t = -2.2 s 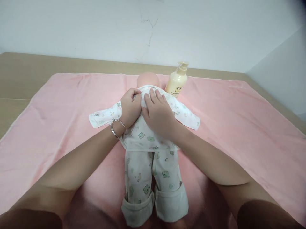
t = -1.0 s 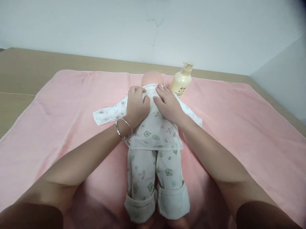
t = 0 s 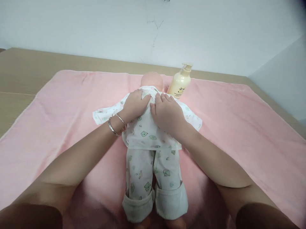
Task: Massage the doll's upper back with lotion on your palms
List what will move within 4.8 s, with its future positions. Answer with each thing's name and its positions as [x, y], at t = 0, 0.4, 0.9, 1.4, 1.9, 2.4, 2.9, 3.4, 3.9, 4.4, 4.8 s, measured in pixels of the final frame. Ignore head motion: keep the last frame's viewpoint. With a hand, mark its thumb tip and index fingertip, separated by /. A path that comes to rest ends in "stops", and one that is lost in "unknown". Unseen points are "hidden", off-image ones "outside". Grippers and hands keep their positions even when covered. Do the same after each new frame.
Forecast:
left hand: [147, 95]/[145, 101] [150, 101]/[150, 105] [149, 96]/[147, 101] [149, 95]/[147, 101] [150, 103]/[152, 105] [152, 105]/[148, 98] [149, 95]/[145, 103] [148, 98]/[147, 103] [146, 96]/[148, 101] [145, 96]/[149, 94] [145, 96]/[149, 94]
right hand: [152, 103]/[156, 94] [155, 97]/[161, 94] [154, 99]/[157, 92] [154, 99]/[156, 92] [154, 98]/[155, 94] [159, 95]/[159, 99] [155, 101]/[158, 100] [155, 98]/[160, 100] [158, 98]/[152, 93] [160, 95]/[152, 87] [161, 96]/[150, 89]

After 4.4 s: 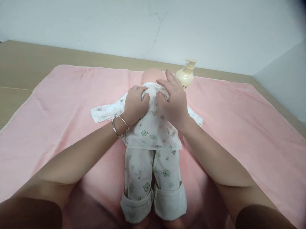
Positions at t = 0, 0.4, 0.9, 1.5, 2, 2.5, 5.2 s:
left hand: [145, 94]/[149, 92] [146, 94]/[149, 92] [142, 88]/[146, 86] [168, 41]/[179, 54] [162, 45]/[179, 52] [139, 38]/[170, 33] [143, 64]/[150, 64]
right hand: [161, 93]/[153, 85] [161, 94]/[151, 87] [192, 69]/[178, 56] [176, 80]/[179, 58] [173, 78]/[180, 56] [172, 71]/[179, 56] unknown

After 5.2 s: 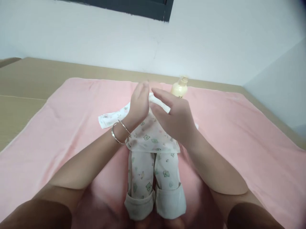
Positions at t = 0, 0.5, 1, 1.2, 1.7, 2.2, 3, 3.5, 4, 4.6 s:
left hand: [146, 80]/[151, 79] [144, 101]/[150, 98] [144, 102]/[149, 99] [144, 102]/[149, 99] [144, 102]/[149, 99] [146, 103]/[151, 100] [152, 108]/[151, 112] [150, 106]/[148, 111] [150, 102]/[147, 106] [151, 103]/[148, 106]

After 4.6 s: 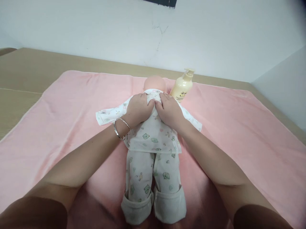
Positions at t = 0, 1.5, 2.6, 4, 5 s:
left hand: [152, 100]/[148, 103] [154, 102]/[149, 99] [154, 107]/[151, 99] [151, 105]/[153, 108] [145, 100]/[150, 103]
right hand: [157, 100]/[159, 94] [159, 100]/[158, 93] [160, 99]/[156, 98] [158, 101]/[157, 99] [157, 100]/[153, 91]

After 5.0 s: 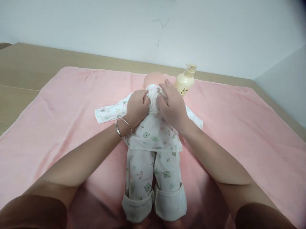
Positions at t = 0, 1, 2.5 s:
left hand: [145, 97]/[150, 100] [145, 97]/[151, 100] [185, 41]/[186, 60]
right hand: [158, 98]/[153, 89] [157, 99]/[152, 89] [192, 82]/[185, 63]

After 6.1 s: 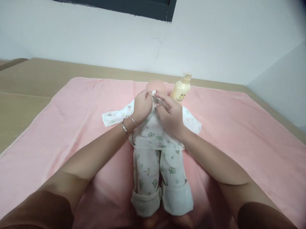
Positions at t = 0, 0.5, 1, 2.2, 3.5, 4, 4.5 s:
left hand: [149, 92]/[154, 96] [148, 100]/[151, 98] [146, 101]/[149, 97] [150, 101]/[151, 105] [151, 100]/[150, 105] stops
right hand: [161, 107]/[150, 94] [154, 107]/[154, 98] [155, 108]/[158, 98] [156, 107]/[159, 99] [156, 106]/[157, 106] [157, 101]/[157, 98] [158, 101]/[157, 101]

